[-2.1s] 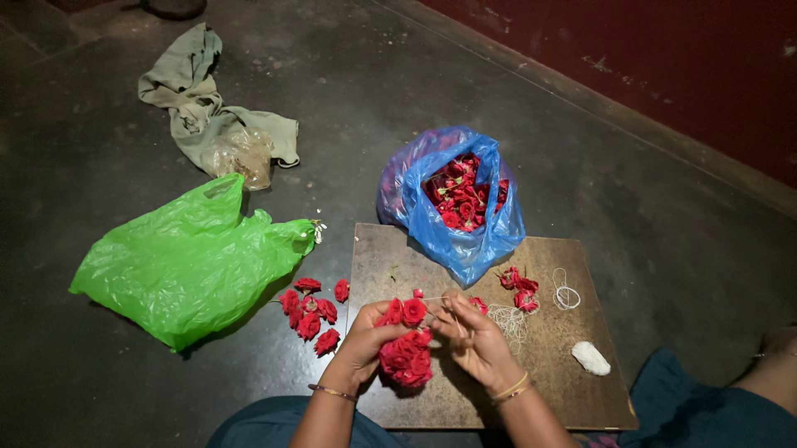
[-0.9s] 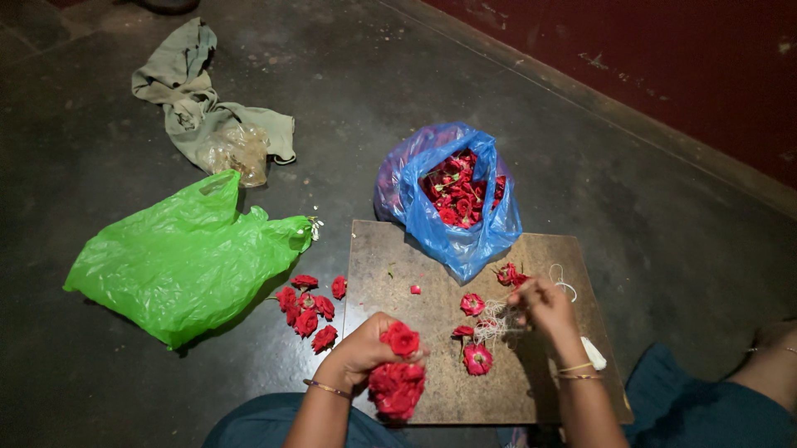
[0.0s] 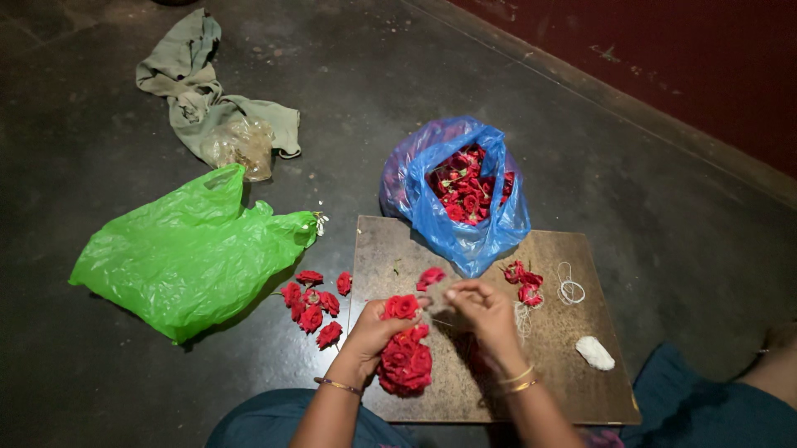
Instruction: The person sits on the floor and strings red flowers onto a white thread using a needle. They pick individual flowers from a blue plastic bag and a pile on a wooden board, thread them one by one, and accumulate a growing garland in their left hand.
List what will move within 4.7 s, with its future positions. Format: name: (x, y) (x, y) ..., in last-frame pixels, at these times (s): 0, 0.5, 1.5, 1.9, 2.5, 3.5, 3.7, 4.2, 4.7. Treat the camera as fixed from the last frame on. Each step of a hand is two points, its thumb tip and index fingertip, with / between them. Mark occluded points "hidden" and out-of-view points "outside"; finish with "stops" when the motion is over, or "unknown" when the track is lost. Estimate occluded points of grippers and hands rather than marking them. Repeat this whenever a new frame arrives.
red rose garland: (403, 352) (400, 339) (399, 391) (400, 394) (400, 388) (405, 377) (406, 375) (402, 359) (405, 359)
white thread: (519, 321) (540, 333) (574, 352) stops
red rose: (431, 277) (408, 295) (425, 372) (426, 376) (432, 365) (435, 347) (434, 344) (423, 310) (422, 307)
pinkish-red rose with pale center: (479, 361) (479, 361) (479, 361) (479, 361) (479, 361) (437, 295) (400, 305) (333, 267) (333, 267)
small red rose: hidden hidden (494, 324) (494, 324) (494, 324) (494, 324) (494, 324) (490, 315) (487, 307)
left hand: (415, 323)/(425, 305) (405, 316)/(408, 306) (409, 384)/(416, 359) (410, 390)/(418, 373) (418, 381)/(421, 365) (425, 365)/(427, 353) (424, 363)/(432, 346) (414, 331)/(420, 319) (415, 329)/(422, 316)
right hand: (453, 296)/(450, 290) (468, 310)/(452, 292) (596, 318)/(586, 309) (471, 341)/(475, 324) (435, 306)/(438, 301) (447, 305)/(448, 287) (407, 311)/(409, 300) (465, 297)/(463, 288) (487, 316)/(489, 300)

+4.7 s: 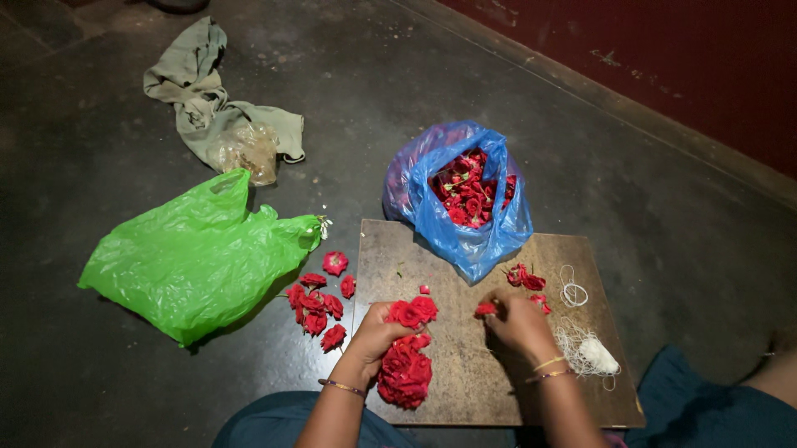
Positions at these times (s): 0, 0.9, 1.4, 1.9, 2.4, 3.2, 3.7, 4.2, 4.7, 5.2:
red rose garland: (405, 360) (410, 346) (412, 350) (410, 345) (409, 345) (410, 350) (405, 331) (412, 358) (409, 340) (415, 363)
small red rose: (486, 309) (435, 315) (430, 332) (423, 331) (418, 333) (425, 329) hidden hidden hidden hidden
left hand: (415, 330)/(422, 317) (415, 318)/(420, 309) (416, 325)/(423, 314) (412, 322)/(417, 307) (414, 321)/(420, 311) (409, 323)/(417, 310) (405, 314)/(408, 298) (419, 337)/(427, 321) (408, 321)/(412, 299) (422, 342)/(432, 331)
right hand: (487, 319)/(489, 302) (439, 323)/(441, 312) (449, 323)/(445, 326) (434, 327)/(431, 309) (431, 328)/(428, 317) (469, 308)/(469, 321) (447, 343)/(455, 360) (452, 303)/(453, 315) (433, 339)/(438, 352) (428, 317)/(430, 328)

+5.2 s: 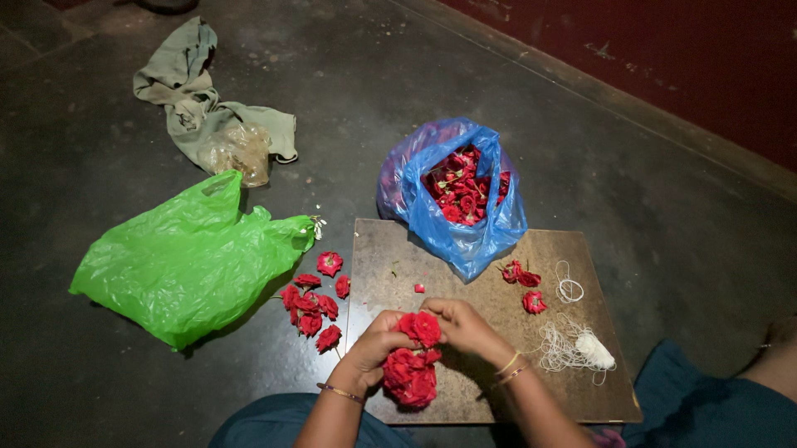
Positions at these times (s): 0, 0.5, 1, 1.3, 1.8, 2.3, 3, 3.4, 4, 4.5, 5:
red rose garland: (411, 365) (407, 343) (410, 353) (408, 354) (410, 360) (412, 354) (415, 363) (405, 380) (405, 371) (408, 360) (410, 360)
red rose: (511, 271) (511, 271) (511, 271) (511, 271) (511, 271) (511, 271) (511, 271) (511, 271) (510, 276) (494, 274) (428, 313)
left hand: (418, 343)/(428, 332) (411, 322)/(411, 309) (417, 333)/(418, 321) (414, 329)/(418, 319) (421, 340)/(423, 328) (417, 335)/(416, 310) (428, 348)/(428, 334) (415, 368)/(419, 356) (423, 357)/(413, 341) (421, 320)/(417, 321) (425, 328)/(428, 317)
right hand: (424, 318)/(426, 329) (484, 280)/(477, 293) (475, 283)/(469, 293) (456, 302)/(447, 303) (454, 306)/(445, 307) (470, 302)/(458, 300) (458, 303)/(453, 304) (512, 289)/(511, 288) (512, 276)/(520, 277) (503, 276)/(505, 268) (446, 316)/(457, 301)

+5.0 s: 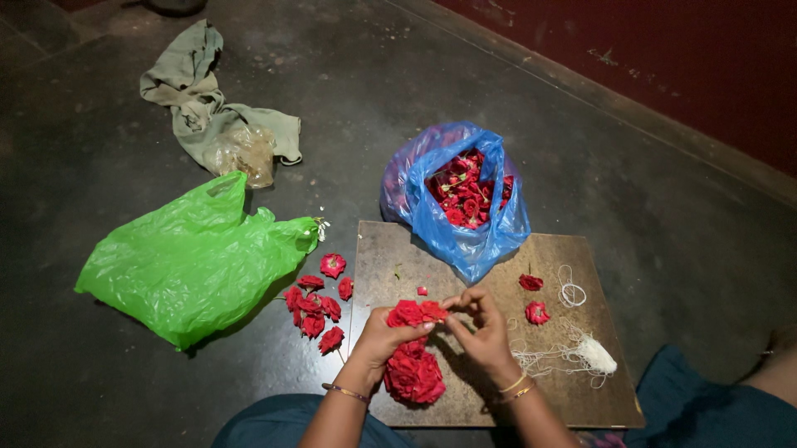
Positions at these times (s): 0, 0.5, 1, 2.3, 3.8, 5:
red rose: (432, 311) (420, 300) (413, 297) (417, 301) hidden hidden
red rose: (536, 312) hidden hidden (450, 309) (428, 335) hidden
left hand: (428, 328)/(430, 317) (416, 319)/(416, 310) (407, 313)/(408, 303) (412, 318)/(416, 305) (414, 328)/(421, 313) (417, 325)/(419, 313)
right hand: (448, 316)/(459, 302) (495, 304)/(498, 292) (532, 315)/(540, 301) (449, 315)/(447, 299) (458, 321)/(464, 336) (467, 314)/(472, 331)

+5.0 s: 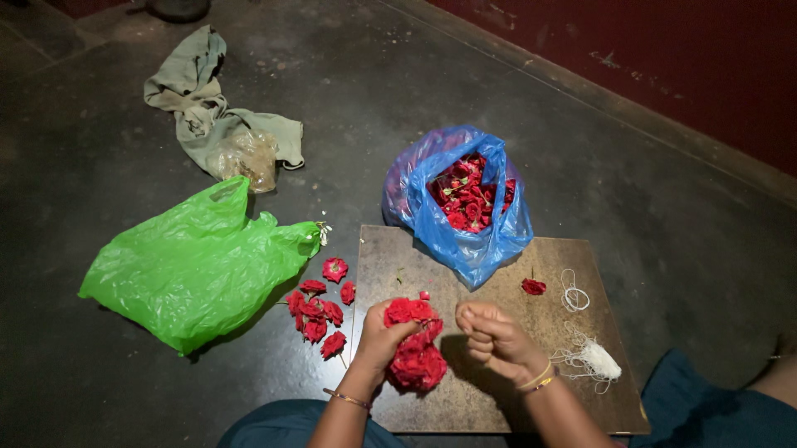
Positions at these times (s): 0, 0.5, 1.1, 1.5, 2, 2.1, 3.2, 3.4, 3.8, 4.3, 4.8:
left hand: (418, 325)/(420, 314) (420, 335)/(424, 311) (419, 322)/(417, 307) (422, 337)/(428, 315) (421, 340)/(430, 326) (420, 335)/(426, 322) (422, 332)/(422, 318) (422, 328)/(425, 320) (428, 337)/(425, 315) (421, 336)/(421, 308) (431, 352)/(435, 321)
right hand: (468, 314)/(473, 332) (439, 325)/(435, 336) (445, 336)/(448, 350) (438, 320)/(434, 331) (435, 311)/(433, 319) (442, 303)/(438, 311) (470, 291)/(460, 297) (460, 301)/(451, 304) (459, 302)/(450, 306) (470, 300)/(459, 301) (467, 300)/(459, 299)

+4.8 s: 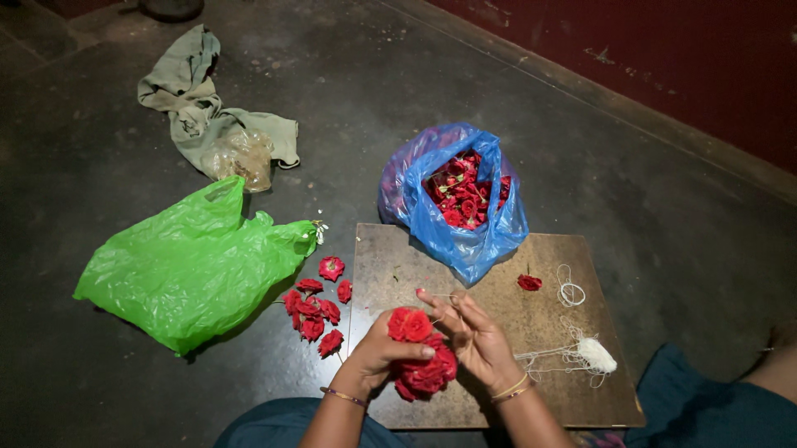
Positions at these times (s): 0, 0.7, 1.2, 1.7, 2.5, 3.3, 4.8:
red rose garland: (421, 356) (408, 369) (417, 362) (425, 369) (424, 358) (422, 379) (419, 367)
white thread: (573, 356) (532, 349) (509, 331) stops
handful of red roses: hidden hidden hidden hidden (475, 196) (434, 281) (432, 281)
left hand: (428, 352)/(431, 321) (420, 352)/(422, 342) (434, 336)/(433, 325) (446, 345)/(446, 333) (446, 334)/(442, 325) (447, 375)/(449, 362) (438, 356)/(438, 341)
right hand: (463, 299)/(454, 298) (538, 277)/(538, 280) (504, 241)/(500, 235) (438, 214)/(444, 180) (467, 200)/(470, 191) (439, 300)/(430, 275) (444, 283)/(445, 272)

